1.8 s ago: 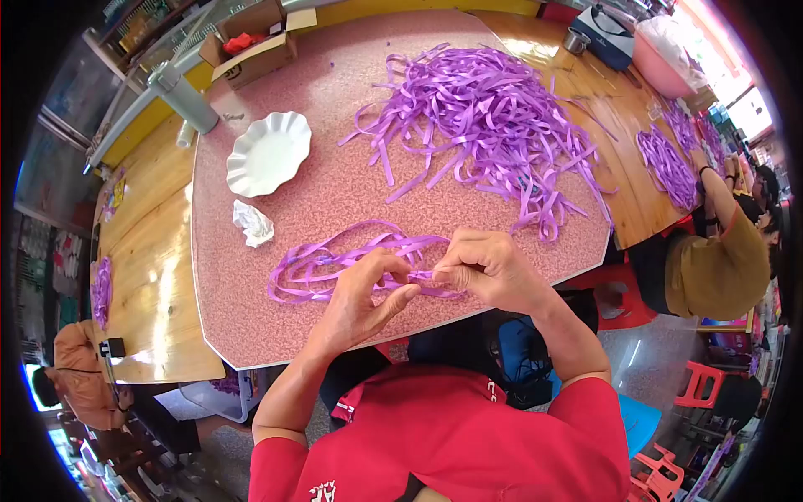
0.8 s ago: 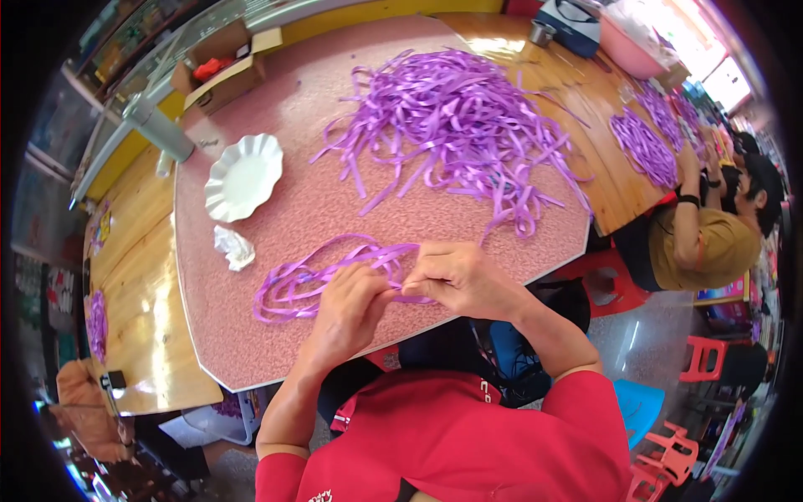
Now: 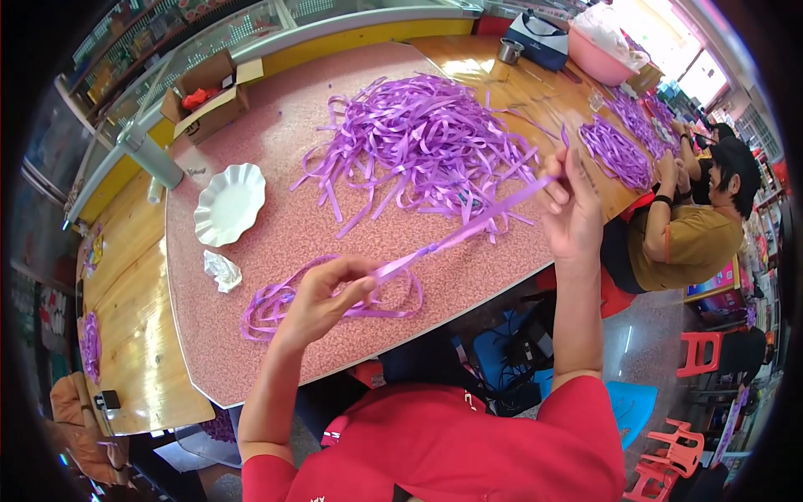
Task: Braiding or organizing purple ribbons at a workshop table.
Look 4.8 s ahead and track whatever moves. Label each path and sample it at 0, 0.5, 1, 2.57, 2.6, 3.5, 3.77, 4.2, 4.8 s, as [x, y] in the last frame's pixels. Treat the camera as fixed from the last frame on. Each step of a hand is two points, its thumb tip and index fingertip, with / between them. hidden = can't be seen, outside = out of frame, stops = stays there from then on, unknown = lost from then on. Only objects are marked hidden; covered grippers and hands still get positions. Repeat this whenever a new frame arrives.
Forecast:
purple ribbon with small clasp: [462, 233] [402, 250] [351, 276] [359, 270] [360, 271] [358, 282] [365, 283] [358, 278] [356, 276]
left hand: [371, 280]/[376, 266] [280, 303]/[280, 302] [342, 283]/[342, 282] [342, 250]/[356, 274] [345, 251]/[358, 275] [346, 297]/[341, 291] [360, 292]/[355, 288] [359, 288]/[348, 284] [344, 283]/[354, 278]
right hand: [579, 156]/[561, 152] [565, 176]/[558, 176] [350, 284]/[337, 263] [361, 262]/[360, 254] [362, 263]/[361, 254] [368, 274]/[363, 270] [368, 275]/[363, 277] [367, 276]/[359, 279] [371, 287]/[358, 280]

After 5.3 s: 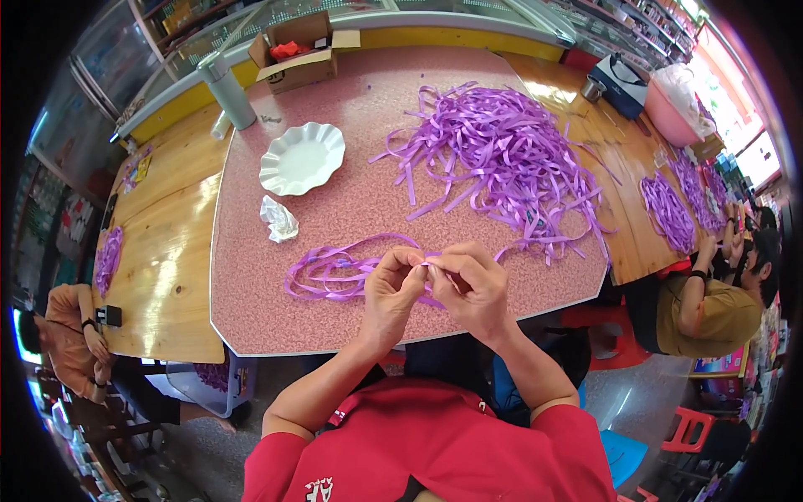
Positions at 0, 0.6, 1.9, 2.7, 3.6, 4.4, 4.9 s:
purple ribbon with small clasp: [428, 260] [429, 259] [428, 269] [427, 270] [426, 273] [429, 273] [430, 293]
right hand: [435, 271]/[435, 262] [442, 263]/[435, 265] [435, 271]/[436, 271] [436, 277]/[436, 270] [436, 278]/[434, 269] [439, 280]/[440, 276] [437, 296]/[441, 295]

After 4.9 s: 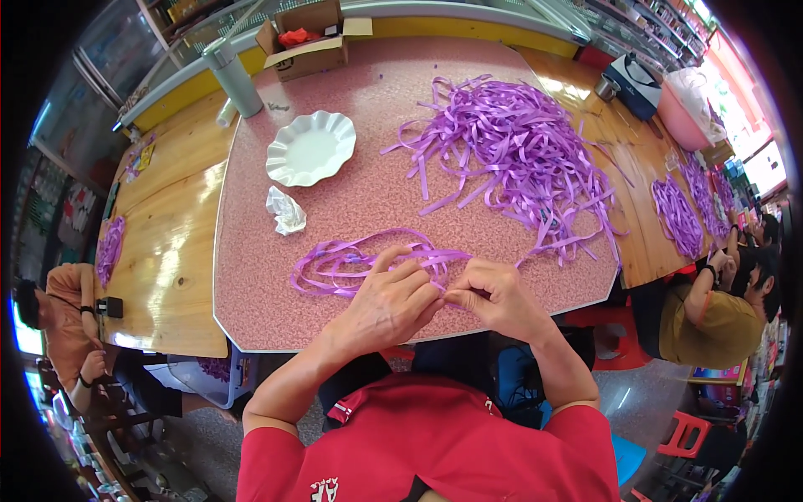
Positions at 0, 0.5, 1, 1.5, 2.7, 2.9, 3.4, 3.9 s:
purple ribbon with small clasp: [443, 291] [437, 285] [438, 285] [413, 301] [523, 259] [493, 284] [467, 296] [406, 246]
left hand: [436, 302]/[430, 297] [426, 315]/[425, 295] [422, 295]/[422, 287] [405, 306]/[400, 304] [390, 288]/[391, 261] [474, 308]/[491, 278] [451, 303]/[456, 291] [223, 248]/[229, 249]
right hand: [451, 295]/[454, 293] [451, 284]/[456, 285] [451, 286]/[455, 285] [430, 300]/[432, 298] [536, 272]/[534, 255] [498, 299]/[492, 260] [489, 298]/[483, 289] [565, 251]/[563, 249]

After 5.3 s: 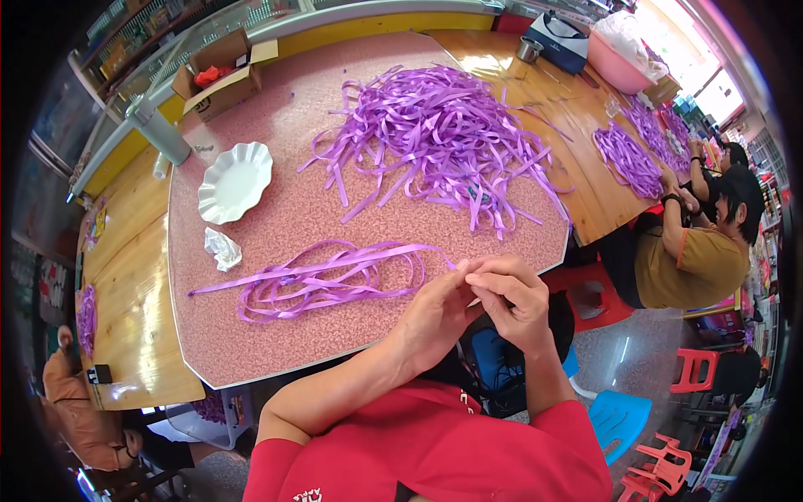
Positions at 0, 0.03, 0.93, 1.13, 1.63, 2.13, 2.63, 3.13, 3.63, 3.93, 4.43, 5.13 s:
purple ribbon with small clasp: [376, 255] [376, 255] [359, 260] [348, 262] [391, 257] [408, 279] [370, 272] [379, 249] [381, 263] [389, 268] stops
left hand: [453, 260]/[489, 263] [455, 260]/[490, 263] [446, 258]/[485, 244] [408, 251]/[447, 236] [233, 263]/[257, 243] [274, 267]/[296, 239] [389, 289]/[387, 293] [405, 279]/[405, 275] [378, 273]/[382, 267] [385, 278]/[389, 266] [388, 284]/[385, 277] [388, 285]/[386, 275]
right hand: [472, 288]/[466, 277] [471, 287]/[467, 276] [453, 288]/[458, 278] [504, 278]/[499, 268] [595, 241]/[591, 231] [586, 216]/[583, 204] [377, 281]/[369, 266] [391, 260]/[386, 245] [405, 261]/[397, 244] [401, 275]/[389, 259] [398, 280]/[387, 265] [400, 279]/[391, 269]

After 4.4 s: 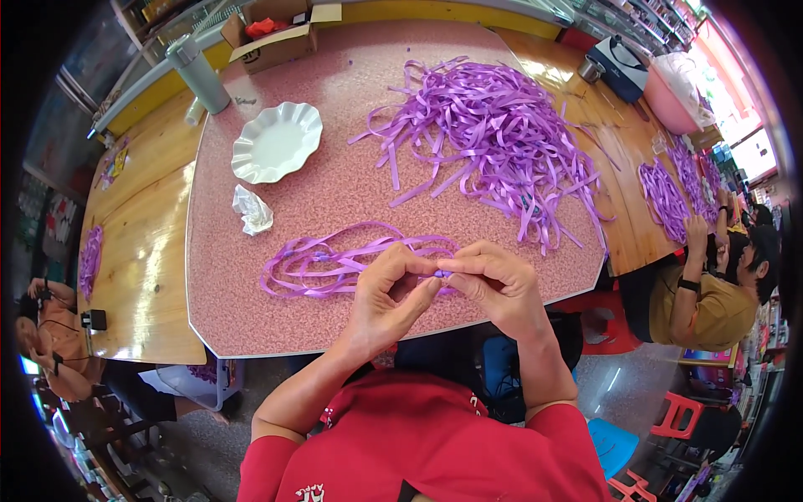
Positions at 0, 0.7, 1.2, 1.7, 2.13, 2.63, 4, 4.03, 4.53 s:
purple ribbon with small clasp: [440, 272] [442, 274] [441, 276] [435, 281] [438, 270] [434, 276] [420, 286] stops
left hand: [435, 282]/[434, 274] [437, 283]/[436, 273] [437, 284]/[435, 279] [434, 288]/[430, 285] [430, 276]/[429, 281] [425, 274]/[433, 277] [417, 285]/[420, 282] [417, 285]/[420, 282] [425, 290]/[415, 287]
right hand: [450, 281]/[442, 264] [452, 280]/[446, 268] [450, 281]/[443, 270] [445, 284]/[443, 276] [437, 276]/[437, 266] [434, 277]/[439, 267] [427, 300]/[431, 279] [428, 300]/[432, 279] [428, 298]/[432, 289]

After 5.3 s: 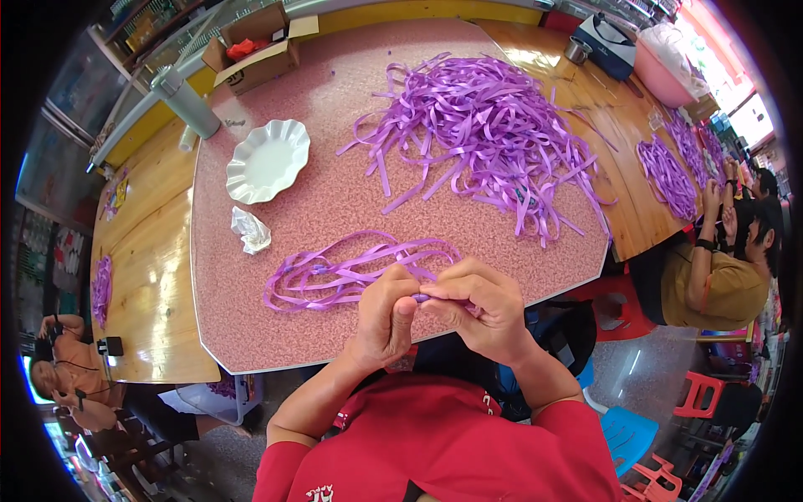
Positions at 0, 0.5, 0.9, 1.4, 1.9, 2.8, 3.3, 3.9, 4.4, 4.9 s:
purple ribbon with small clasp: [422, 296] [417, 299] [417, 310] [418, 303] [379, 258] hidden hidden hidden hidden hidden
purple ribbon: hidden hidden hidden hidden hidden hidden [545, 162] [526, 168] [447, 251] [447, 236]
left hand: [415, 300]/[420, 290] [415, 305]/[410, 294] [421, 319]/[412, 304] [416, 314]/[418, 300] [305, 283]/[299, 267] unknown
right hand: [423, 311]/[426, 289] [419, 312]/[422, 293] [421, 317]/[421, 304] [422, 316]/[417, 307] [516, 222]/[515, 204] [543, 174]/[546, 166] [542, 163]/[542, 159] [533, 162]/[526, 161] [481, 226]/[473, 218] [394, 304]/[374, 270]

